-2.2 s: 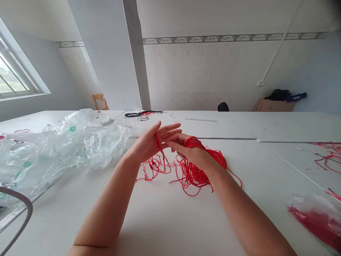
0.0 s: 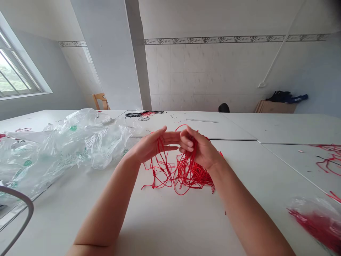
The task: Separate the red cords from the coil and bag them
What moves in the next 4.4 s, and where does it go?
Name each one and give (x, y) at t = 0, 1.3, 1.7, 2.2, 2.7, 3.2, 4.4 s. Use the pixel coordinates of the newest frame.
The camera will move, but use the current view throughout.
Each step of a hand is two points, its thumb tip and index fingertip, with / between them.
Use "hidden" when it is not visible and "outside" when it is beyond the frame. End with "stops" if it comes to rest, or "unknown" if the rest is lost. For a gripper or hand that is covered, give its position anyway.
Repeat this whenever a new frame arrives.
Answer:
bundle of red cords: (182, 165) (183, 167) (181, 170) (184, 161) (186, 161) stops
left hand: (166, 126)/(186, 134) (165, 123)/(182, 131) (170, 129)/(182, 138) (169, 124)/(175, 130) (186, 132)/(187, 136) (188, 136)/(189, 140) (186, 145)/(187, 145)
right hand: (185, 126)/(182, 138) (183, 127)/(185, 139) (161, 163)/(170, 165) (192, 122)/(175, 130) (188, 124)/(172, 125) (176, 137)/(170, 127) (183, 127)/(170, 126)

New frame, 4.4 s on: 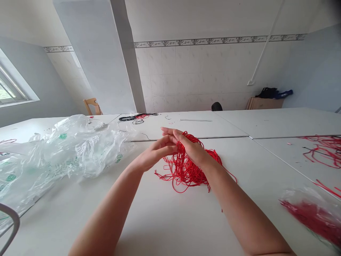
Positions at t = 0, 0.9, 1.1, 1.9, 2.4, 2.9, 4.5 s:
bundle of red cords: (180, 161) (180, 142) (185, 146) (188, 149) (186, 143) (202, 153) (163, 161)
left hand: (178, 147)/(179, 147) (175, 144)/(167, 158) (181, 151)/(171, 162) (189, 150)/(182, 165) (178, 150)/(169, 166) (203, 169)/(193, 186) (157, 131)/(158, 132)
right hand: (174, 130)/(162, 129) (192, 121)/(184, 119) (197, 121)/(198, 117) (195, 117)/(198, 122) (197, 117)/(193, 115) (211, 112)/(198, 108) (183, 148)/(186, 151)

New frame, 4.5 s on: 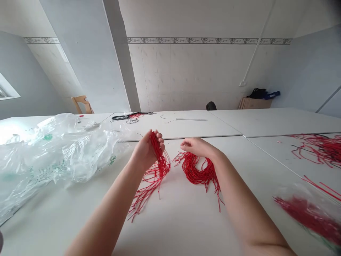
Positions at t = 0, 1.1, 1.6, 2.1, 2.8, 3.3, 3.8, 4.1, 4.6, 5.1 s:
left hand: (153, 131)/(155, 132) (164, 132)/(174, 129) (165, 134)/(175, 131) (164, 134)/(174, 130) (163, 133)/(174, 130) (160, 131)/(171, 129) (157, 129)/(168, 127) (155, 127)/(165, 126) (157, 128)/(166, 127) (156, 128)/(167, 127)
right hand: (180, 149)/(183, 151) (176, 130)/(176, 134) (166, 140)/(167, 145) (175, 129)/(178, 137) (172, 136)/(176, 140) (163, 142)/(160, 144) (173, 136)/(176, 139) (163, 141)/(167, 145) (167, 139)/(172, 144) (168, 134)/(168, 138)

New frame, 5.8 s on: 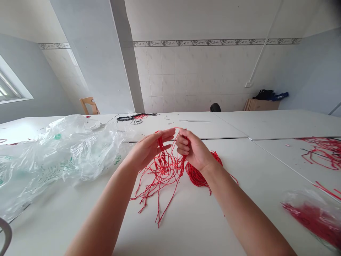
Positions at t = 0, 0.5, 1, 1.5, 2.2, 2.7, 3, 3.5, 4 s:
bundle of red cords: (165, 165) (166, 165) (170, 165) (169, 166) (170, 167) (176, 165) (173, 165) (175, 169) (203, 167)
left hand: (162, 131)/(174, 130) (164, 133)/(176, 132) (161, 129)/(172, 129) (163, 130)/(173, 131) (163, 132)/(174, 132) (163, 132)/(173, 131) (171, 139)/(177, 146) (155, 128)/(166, 133) (184, 146)/(217, 179)
right hand: (177, 131)/(185, 139) (164, 145)/(168, 146) (183, 130)/(183, 134) (165, 145)/(165, 144) (164, 145)/(165, 147) (184, 125)/(183, 133) (170, 135)/(167, 146) (179, 147)/(185, 157) (217, 103)/(207, 118)

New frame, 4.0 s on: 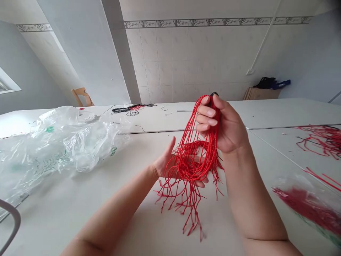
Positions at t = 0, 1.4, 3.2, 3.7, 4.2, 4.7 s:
bundle of red cords: (194, 156) (163, 161) (256, 86) (258, 83) (254, 86) (248, 87)
clear plastic bag with green print: hidden hidden hidden (155, 138) (146, 155) (147, 163)
left hand: (177, 136)/(210, 168) (160, 156)/(154, 167) unknown
right hand: (210, 88)/(200, 105) (148, 149)/(152, 152) (258, 78)/(250, 94) (260, 77)/(255, 93) (256, 78)/(250, 97) (250, 79)/(243, 99)

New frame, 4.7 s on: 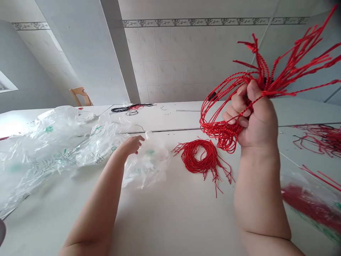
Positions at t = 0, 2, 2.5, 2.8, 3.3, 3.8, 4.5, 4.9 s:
bundle of red cords: (245, 87) hidden hidden hidden (154, 162) (144, 162) (139, 164) (168, 188)
clear plastic bag with green print: (147, 162) (135, 153) (163, 148) (156, 150) (146, 149) (142, 150) (138, 150) (167, 170)
left hand: (142, 149)/(145, 143) (168, 125)/(177, 123) (179, 134)/(200, 133) (141, 112)/(150, 119) (117, 113)/(121, 124) (110, 108)/(114, 116) (98, 103)/(105, 113) (165, 126)/(165, 129)

